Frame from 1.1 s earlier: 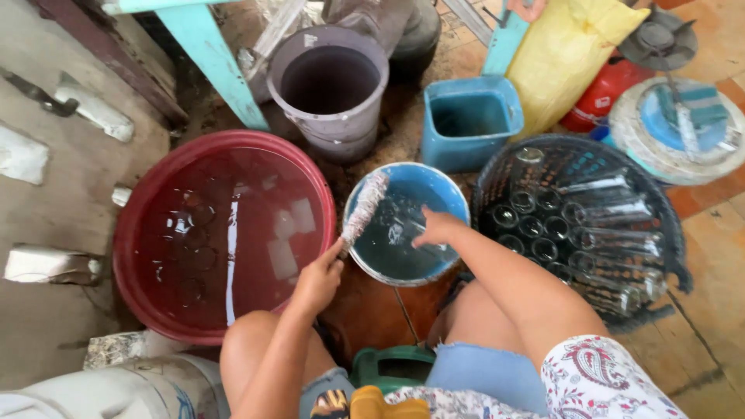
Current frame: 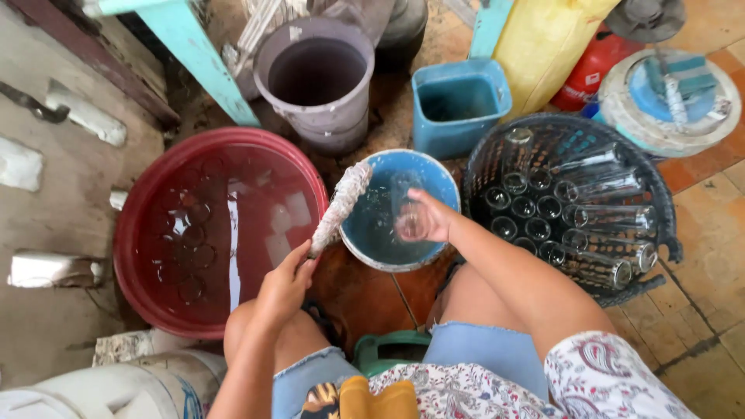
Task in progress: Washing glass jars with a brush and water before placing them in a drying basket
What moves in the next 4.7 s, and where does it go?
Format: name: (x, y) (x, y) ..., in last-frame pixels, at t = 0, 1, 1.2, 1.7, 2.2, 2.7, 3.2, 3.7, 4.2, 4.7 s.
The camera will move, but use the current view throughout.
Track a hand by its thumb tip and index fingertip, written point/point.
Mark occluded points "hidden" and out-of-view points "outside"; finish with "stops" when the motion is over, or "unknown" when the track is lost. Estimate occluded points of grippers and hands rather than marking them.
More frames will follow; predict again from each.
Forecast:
cloth-wrapped bottle brush: (335, 213) (378, 209) (390, 212) (416, 213) (404, 217) (398, 209) (407, 211) (406, 210) (392, 203) (433, 205)
clear glass jar: (409, 209) (410, 198) (420, 186) (437, 187) (424, 183) (421, 183) (435, 183) (436, 183) (437, 177) (450, 170)
left hand: (311, 263)/(309, 244) (350, 234)/(333, 234) (360, 250)/(353, 246) (387, 255)/(400, 260) (375, 263)/(378, 238) (371, 249)/(360, 224) (371, 249)/(373, 231) (373, 248)/(363, 222) (354, 240)/(347, 216) (399, 243)/(415, 243)
right hand: (408, 189)/(400, 209) (409, 218)/(423, 169) (466, 152)/(443, 149) (483, 156)/(461, 146) (464, 151)/(446, 145) (459, 152)/(447, 147) (474, 147)/(453, 144) (476, 144)/(457, 141) (477, 141)/(459, 140) (483, 151)/(447, 143)

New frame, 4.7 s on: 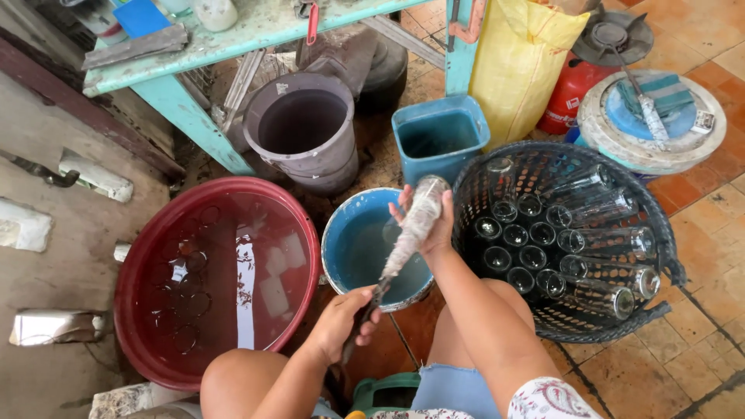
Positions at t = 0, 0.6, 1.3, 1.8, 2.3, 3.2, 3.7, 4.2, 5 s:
cloth-wrapped bottle brush: (402, 250) (386, 249) (394, 248) (410, 255) (391, 255) (415, 252) (409, 248) stops
left hand: (368, 292)/(388, 290) (368, 306)/(364, 286) (370, 298)/(365, 273) (386, 299)/(390, 277) (374, 308)/(376, 309) (387, 307)/(406, 301) (374, 300)/(379, 273) (375, 304)/(386, 282) (376, 293)/(391, 289)
right hand: (450, 191)/(415, 185) (433, 184)/(412, 184) (439, 185)/(416, 194) (464, 190)/(425, 174) (447, 183)/(429, 184) (473, 195)/(422, 170) (449, 180)/(413, 177) (464, 184)/(431, 178) (453, 181)/(410, 183)

